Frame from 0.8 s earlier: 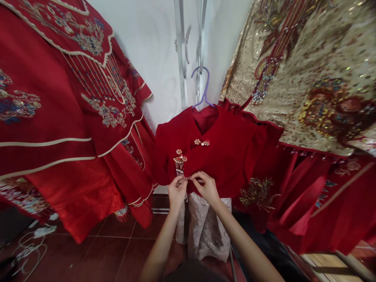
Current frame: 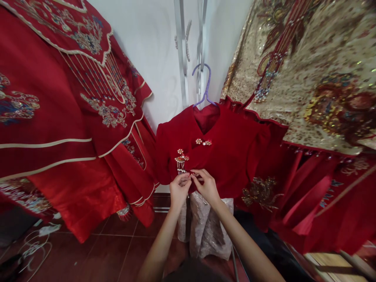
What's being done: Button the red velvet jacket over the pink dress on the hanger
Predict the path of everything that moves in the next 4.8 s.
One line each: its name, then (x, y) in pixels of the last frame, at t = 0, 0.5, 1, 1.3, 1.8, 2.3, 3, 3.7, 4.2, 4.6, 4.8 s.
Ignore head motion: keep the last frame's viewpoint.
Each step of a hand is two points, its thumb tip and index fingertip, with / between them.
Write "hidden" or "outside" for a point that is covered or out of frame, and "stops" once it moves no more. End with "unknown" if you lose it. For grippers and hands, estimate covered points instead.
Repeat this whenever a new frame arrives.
red velvet jacket: (209, 154) (208, 153) (208, 154) (208, 154) (208, 154) (209, 155) (210, 156) (209, 157) (205, 133) (202, 132) (157, 156)
pink brocade dress: (207, 223) (207, 223) (207, 223) (207, 223) (207, 223) (207, 223) (207, 223) (207, 223) (207, 223) (207, 223) (207, 198)
left hand: (191, 179)/(189, 175) (188, 180)/(188, 175) (189, 181)/(191, 175) (190, 180)/(191, 179) (186, 173)/(186, 175) (180, 157)/(181, 156) (204, 155)/(201, 143) (202, 141)/(206, 135) (165, 122)/(166, 122) (157, 110)/(157, 108) (151, 116)/(151, 115)
right hand: (194, 176)/(190, 171) (196, 175)/(192, 171) (198, 178)/(197, 172) (195, 178)/(196, 176) (194, 182)/(196, 180) (199, 195)/(199, 190) (212, 206)/(211, 200) (216, 142)/(212, 136) (231, 129)/(244, 125) (231, 122)/(246, 126) (234, 115)/(244, 121)

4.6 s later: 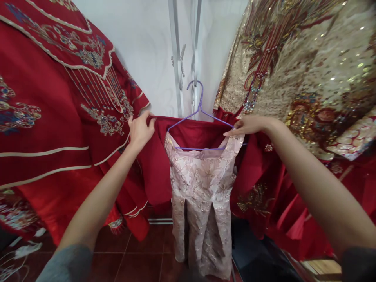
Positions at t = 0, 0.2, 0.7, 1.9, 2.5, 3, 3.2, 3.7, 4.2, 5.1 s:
red velvet jacket: (197, 139) (153, 163) (157, 170) (149, 193) (183, 203) (180, 196) (180, 202) (178, 202) (185, 200) (151, 184)
pink brocade dress: (202, 202) (202, 202) (202, 201) (201, 216) (224, 227) (226, 223) (226, 219) (228, 220) (223, 218) (206, 207)
left hand: (155, 118)/(155, 117) (148, 125)/(149, 123) (146, 147)/(144, 148) (156, 162)/(155, 162) (194, 162)/(196, 163) (192, 165)/(194, 165) (195, 167)/(197, 168) (188, 167)/(191, 167) (201, 172)/(202, 172) (153, 149)/(151, 148)
right hand: (223, 131)/(237, 133) (226, 124)/(235, 130) (234, 135)/(238, 137) (252, 165)/(254, 169) (270, 142)/(270, 144) (285, 132)/(287, 132) (274, 125)/(275, 125) (295, 120)/(297, 119) (241, 130)/(239, 128) (241, 124)/(244, 125)

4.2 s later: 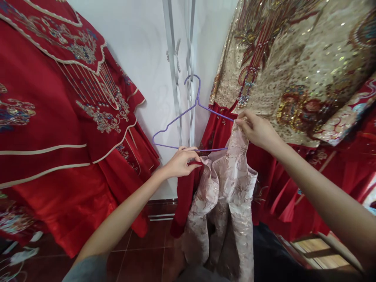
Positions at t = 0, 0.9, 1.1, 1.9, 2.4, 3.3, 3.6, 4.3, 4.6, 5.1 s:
red velvet jacket: (186, 192) (152, 179) (155, 180) (160, 187) (156, 178) (152, 167) (176, 135) (181, 134) (189, 138) (194, 145)
pink brocade dress: (222, 205) (206, 197) (207, 197) (212, 197) (212, 197) (203, 197) (209, 196) (203, 194) (202, 194) (200, 200)
left hand: (200, 165)/(201, 165) (152, 145)/(149, 145) (154, 143)/(152, 143) (156, 147)/(155, 148) (153, 137)/(156, 137) (165, 120)/(166, 122) (177, 114)/(177, 116) (170, 114)/(168, 117) (166, 119)/(165, 122) (163, 118)/(162, 121)
right hand: (237, 122)/(235, 122) (237, 117)/(239, 118) (237, 117)/(240, 118) (236, 118)/(239, 119) (239, 117)/(242, 118) (234, 117)/(236, 125) (211, 135)/(207, 137) (197, 135)/(198, 135) (205, 129)/(209, 134) unknown

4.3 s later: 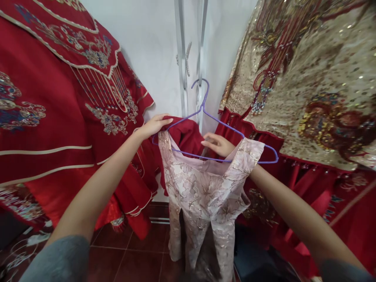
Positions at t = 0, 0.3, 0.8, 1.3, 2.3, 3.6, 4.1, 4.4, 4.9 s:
red velvet jacket: (186, 141) (194, 145) (198, 154) (205, 149) (202, 147) (204, 169) stops
pink brocade dress: (203, 213) (203, 213) (200, 219) (202, 215) (199, 242) stops
left hand: (175, 120)/(173, 123) (171, 124)/(170, 127) (168, 124)/(167, 126) (169, 126)/(168, 129) (162, 136)/(161, 133) (195, 160)/(195, 151) (199, 157)/(198, 154) (199, 154)/(198, 151) (203, 159)/(201, 157)
right hand: (202, 143)/(203, 143) (212, 138)/(216, 143) unknown

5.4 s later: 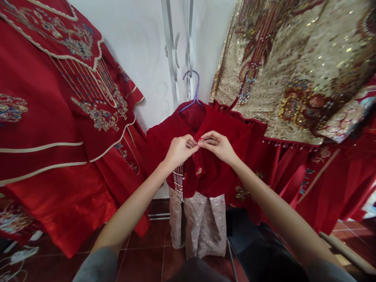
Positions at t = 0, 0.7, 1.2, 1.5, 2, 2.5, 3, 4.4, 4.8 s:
left hand: (200, 147)/(197, 146) (202, 145)/(198, 147) (199, 147)/(197, 147) (198, 148)/(197, 149) (198, 148)/(198, 149) (189, 144)/(198, 148) (178, 158)/(194, 159) (177, 163)/(174, 158) (177, 160)/(175, 157)
right hand: (200, 145)/(203, 139) (199, 141)/(200, 136) (199, 145)/(200, 138) (199, 145)/(200, 138) (200, 144)/(200, 137) (218, 171)/(220, 161) (195, 182)/(192, 175) (183, 159)/(178, 154) (181, 158)/(177, 155)

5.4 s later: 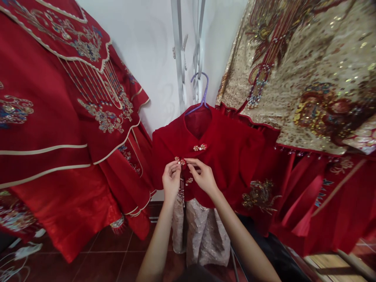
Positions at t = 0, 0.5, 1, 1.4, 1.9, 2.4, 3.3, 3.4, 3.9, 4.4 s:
left hand: (181, 167)/(178, 164) (191, 185)/(190, 184) (193, 187)/(187, 184) (191, 188)/(189, 185) (194, 188)/(191, 184) (192, 189)/(192, 185) (181, 186)/(181, 182) (176, 185)/(177, 183) (190, 190)/(190, 182) (193, 185)/(191, 183)
right hand: (190, 166)/(185, 161) (198, 187)/(198, 184) (198, 195)/(198, 190) (201, 190)/(198, 189) (196, 186)/(191, 178) (197, 185)/(192, 179) (200, 187)/(197, 184) (204, 188)/(201, 186) (196, 186)/(197, 178) (197, 185)/(197, 180)

